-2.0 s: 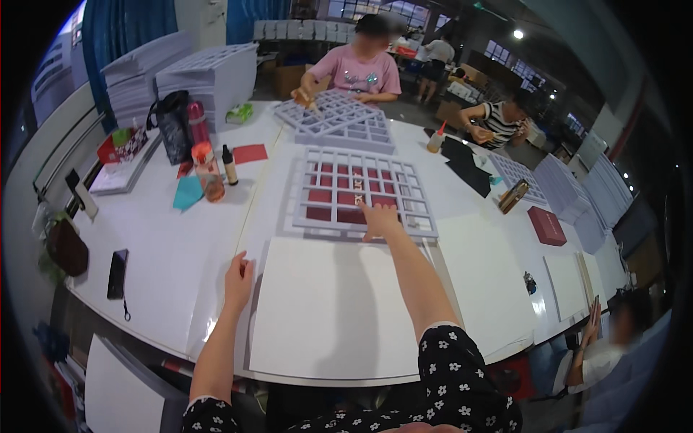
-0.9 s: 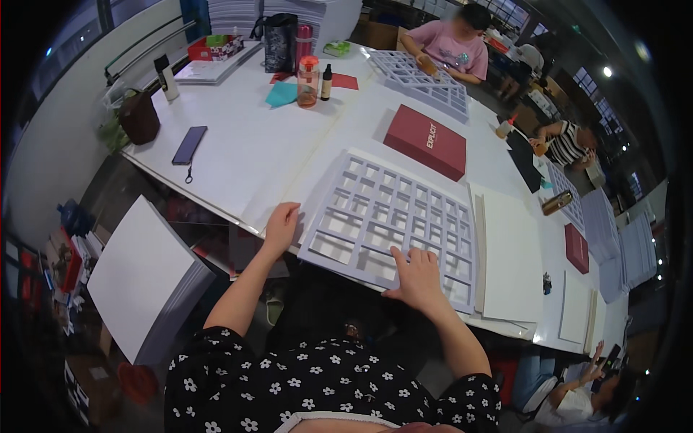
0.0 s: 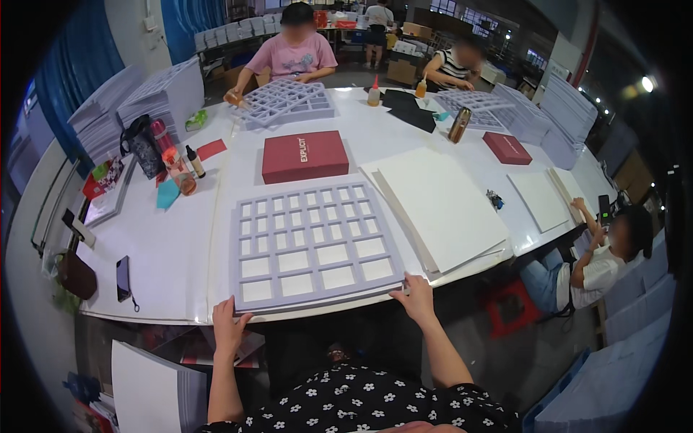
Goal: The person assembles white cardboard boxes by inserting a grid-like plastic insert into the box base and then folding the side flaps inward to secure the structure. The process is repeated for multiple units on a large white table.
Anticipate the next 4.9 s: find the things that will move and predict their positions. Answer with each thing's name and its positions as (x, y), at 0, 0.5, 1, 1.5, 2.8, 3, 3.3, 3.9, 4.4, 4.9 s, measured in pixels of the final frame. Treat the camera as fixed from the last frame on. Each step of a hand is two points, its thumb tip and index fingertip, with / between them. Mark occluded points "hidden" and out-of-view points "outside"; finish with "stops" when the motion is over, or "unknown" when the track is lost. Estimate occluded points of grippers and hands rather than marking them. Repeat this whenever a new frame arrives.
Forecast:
white cardboard sheet: (439, 202) (439, 202) (439, 202) (439, 202) (438, 204) (438, 201) (440, 205) (442, 207) (368, 186) (295, 226)
left hand: (248, 316)/(232, 298) (245, 315)/(232, 311) (244, 314)/(230, 315) (225, 307)/(217, 301) (259, 307)/(260, 298) (258, 310)/(259, 302) (254, 312)/(255, 305) (275, 306)/(275, 298) (240, 272)/(256, 267) (228, 299)/(221, 281)
right hand: (391, 293)/(406, 272) (391, 289)/(401, 280) (395, 287)/(402, 287) (428, 256)/(440, 252) (438, 267)/(446, 261) (448, 256)/(449, 256) (460, 262)/(459, 259) (475, 272)/(473, 274) (443, 257)/(441, 259) (406, 258)/(408, 258)

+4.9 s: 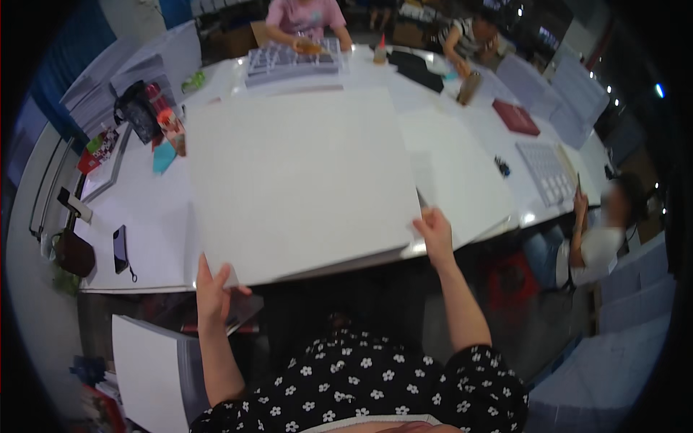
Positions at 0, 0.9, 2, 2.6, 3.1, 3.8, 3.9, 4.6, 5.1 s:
white cardboard sheet: (300, 182) (322, 187) (312, 188) (310, 192) (306, 198) (305, 206) (304, 206) (317, 203) (317, 201)
left hand: (229, 261)/(222, 242) (233, 241)/(230, 228) (238, 243)/(234, 231) (240, 246)/(236, 234) (242, 250)/(231, 232) (240, 250)/(237, 230) (241, 252)/(237, 232) (235, 256)/(232, 234) (227, 258)/(226, 235)
right hand: (416, 220)/(418, 220) (403, 238)/(404, 223) (396, 257)/(386, 239) (389, 264)/(377, 246) (390, 264)/(378, 245) (392, 262)/(380, 244) (392, 262)/(379, 243) (382, 273)/(378, 246) (372, 230)/(385, 212)

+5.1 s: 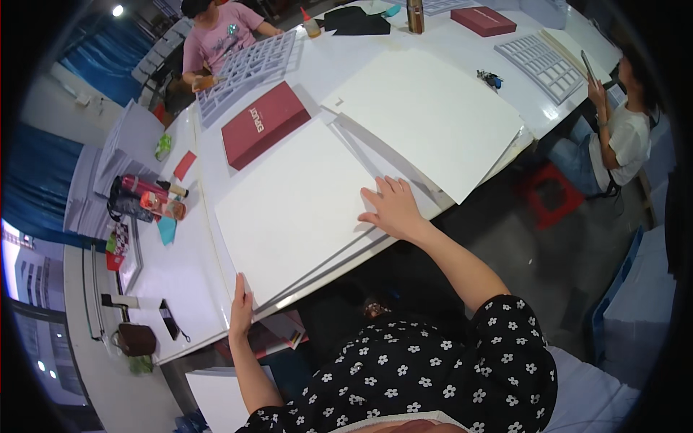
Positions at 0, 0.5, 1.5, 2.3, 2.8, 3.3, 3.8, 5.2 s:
pale lavender grid insert: (247, 70) (247, 70) (247, 70) (247, 70) (247, 70) (247, 70) (247, 70) (267, 118)
left hand: (249, 296)/(240, 276) (251, 290)/(239, 273) (259, 291)/(247, 274) (262, 285)/(247, 270) (264, 285)/(248, 272) (262, 283)/(252, 272) (232, 276)/(220, 272) (243, 278)/(230, 273)
right hand: (361, 218)/(367, 192) (375, 215)/(376, 193) (334, 143)/(338, 124) (239, 220)/(230, 202) (323, 239)/(308, 208) (387, 212)/(400, 185) (389, 172)/(388, 167) (282, 153)/(256, 125)

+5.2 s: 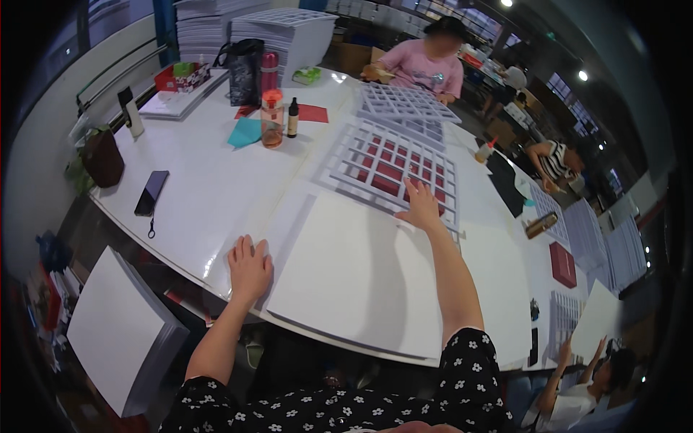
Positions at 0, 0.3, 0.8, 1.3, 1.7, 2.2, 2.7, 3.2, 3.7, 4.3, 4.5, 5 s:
pale lavender grid insert: (396, 170) (396, 175) (408, 182) (374, 261) (362, 261) (367, 269) (369, 271) (370, 270) (370, 270) (370, 270) hidden hidden
white cardboard sheet: (502, 292) (502, 292) (502, 292) (502, 292) (502, 292) (502, 292) (502, 292) (497, 300) (488, 300) (417, 251) (363, 277) (357, 261)
left hand: (266, 260)/(260, 242) (266, 262)/(260, 244) (267, 258)/(260, 241) (267, 255)/(261, 240) (246, 251)/(245, 241) (267, 309)/(261, 289) (259, 301)/(252, 291) (232, 285)/(236, 273) (230, 282)/(239, 271) (249, 261)/(282, 264) (242, 281)/(257, 264) (269, 283)/(268, 257)
right hand: (396, 217)/(406, 178) (389, 212)/(396, 178) (402, 257)/(409, 214) (361, 337)/(368, 294) (378, 333)/(405, 302) (420, 359)/(438, 343) (418, 361)/(434, 346) (468, 363)/(473, 362) (481, 366)/(476, 366) (455, 354)/(451, 342) (432, 355)/(429, 345) (436, 338)/(441, 323)

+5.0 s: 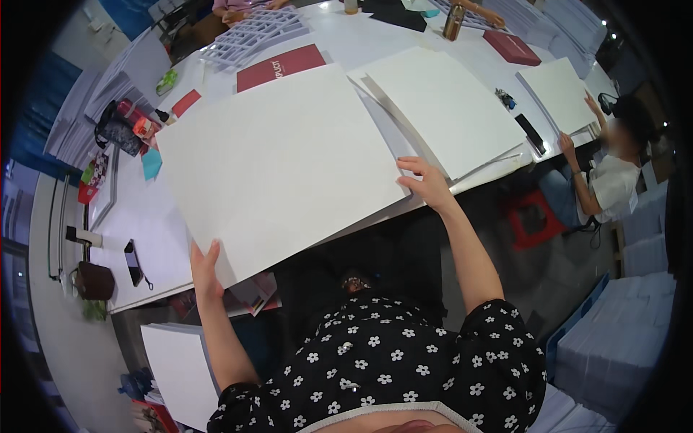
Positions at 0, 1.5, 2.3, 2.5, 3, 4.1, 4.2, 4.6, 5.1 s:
white cardboard sheet: (277, 168) (296, 163) (294, 164) (293, 162) (294, 172) (305, 169) stops
left hand: (216, 240)/(208, 223) (222, 213)/(217, 197) (230, 211)/(222, 196) (231, 213)/(219, 195) (229, 212)/(222, 197) (228, 219)/(220, 204) (226, 220)/(219, 206) stops
right hand: (400, 180)/(398, 163) (401, 185)/(403, 167) (371, 240)/(359, 207) (373, 238)/(358, 208) (374, 234)/(360, 206) (368, 242)/(358, 208) (365, 239)/(362, 202) (359, 165)/(372, 146) (338, 111)/(352, 105)

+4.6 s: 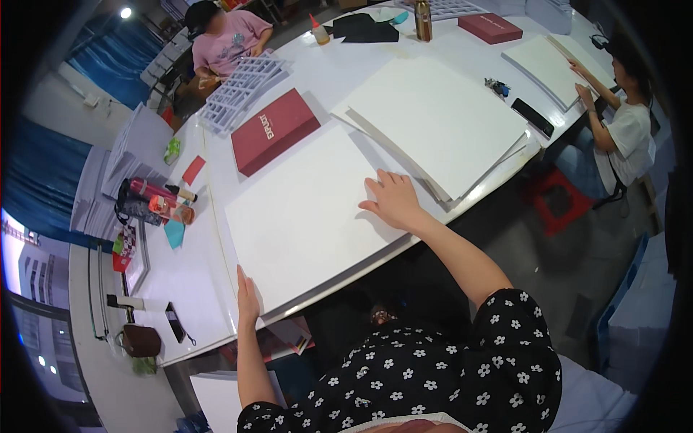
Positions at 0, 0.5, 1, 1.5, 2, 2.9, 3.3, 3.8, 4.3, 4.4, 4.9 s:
left hand: (248, 279)/(238, 266) (251, 280)/(240, 266) (257, 280)/(247, 265) (264, 277)/(253, 262) (266, 274)/(255, 261) (245, 273)/(248, 262) (242, 279)/(230, 273) stops
right hand: (361, 205)/(371, 182) (333, 152)/(346, 141) (328, 161)/(335, 136) (252, 217)/(243, 198) (284, 270)/(259, 251) (402, 186)/(401, 175) (400, 180)/(397, 168) (416, 200)/(411, 188) (421, 183)/(417, 163) (421, 178)/(418, 155) (424, 177)/(422, 156)

